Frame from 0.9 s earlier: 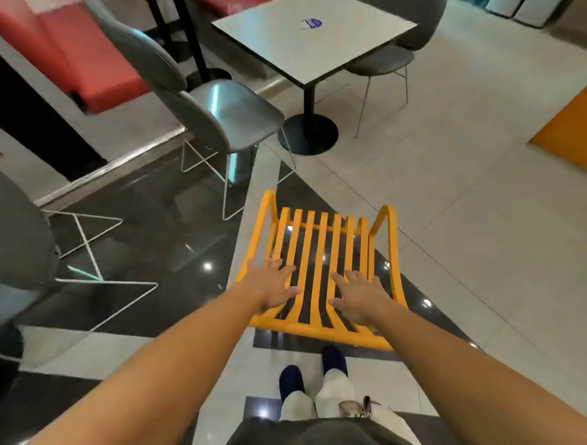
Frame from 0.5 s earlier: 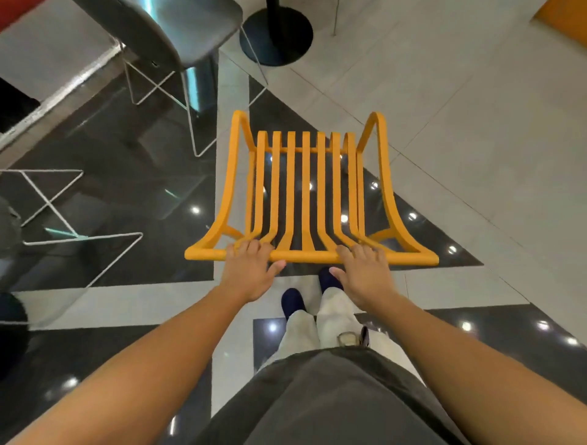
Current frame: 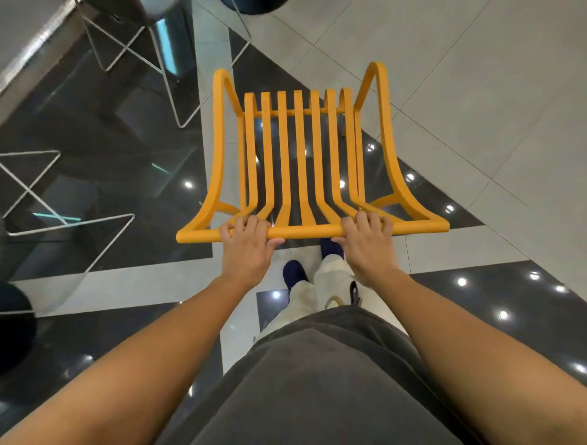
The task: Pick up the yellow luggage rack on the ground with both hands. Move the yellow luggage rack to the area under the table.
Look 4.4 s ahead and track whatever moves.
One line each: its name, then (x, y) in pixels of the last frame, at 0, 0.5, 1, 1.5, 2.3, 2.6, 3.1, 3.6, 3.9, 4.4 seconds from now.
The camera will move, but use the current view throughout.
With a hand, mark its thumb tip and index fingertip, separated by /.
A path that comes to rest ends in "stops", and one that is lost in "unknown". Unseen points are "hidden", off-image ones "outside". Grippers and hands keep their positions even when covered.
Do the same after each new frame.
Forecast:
yellow slatted chair-like luggage rack: (304, 165) (310, 115) (320, 45) outside outside outside outside outside outside outside
left hand: (278, 236)/(264, 232) (285, 179)/(271, 176) (296, 106)/(282, 107) (311, 53)/(295, 57) outside outside outside outside outside outside
right hand: (339, 236)/(350, 227) (343, 179)/(355, 172) (353, 107)/(368, 105) (366, 47)/(381, 50) outside outside outside outside outside outside

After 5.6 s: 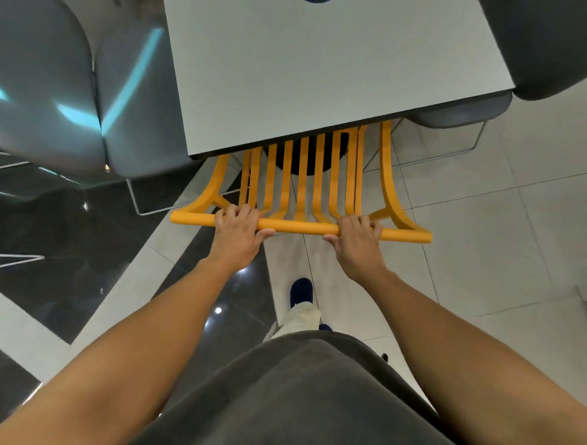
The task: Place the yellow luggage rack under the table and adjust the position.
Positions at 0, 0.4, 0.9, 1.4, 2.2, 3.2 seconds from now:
yellow slatted chair-like luggage rack: (303, 174) (319, 174) (366, 171) (403, 166) (375, 170) (377, 171)
left hand: (271, 228)/(257, 221) (294, 231)/(275, 226) (355, 232)/(331, 232) (407, 223)/(381, 223) (344, 234)/(326, 226) (350, 233)/(337, 226)
right hand: (328, 233)/(340, 231) (350, 232)/(360, 229) (410, 223)/(406, 215) (460, 205)/(458, 195) (416, 220)/(415, 214) (426, 218)/(424, 214)

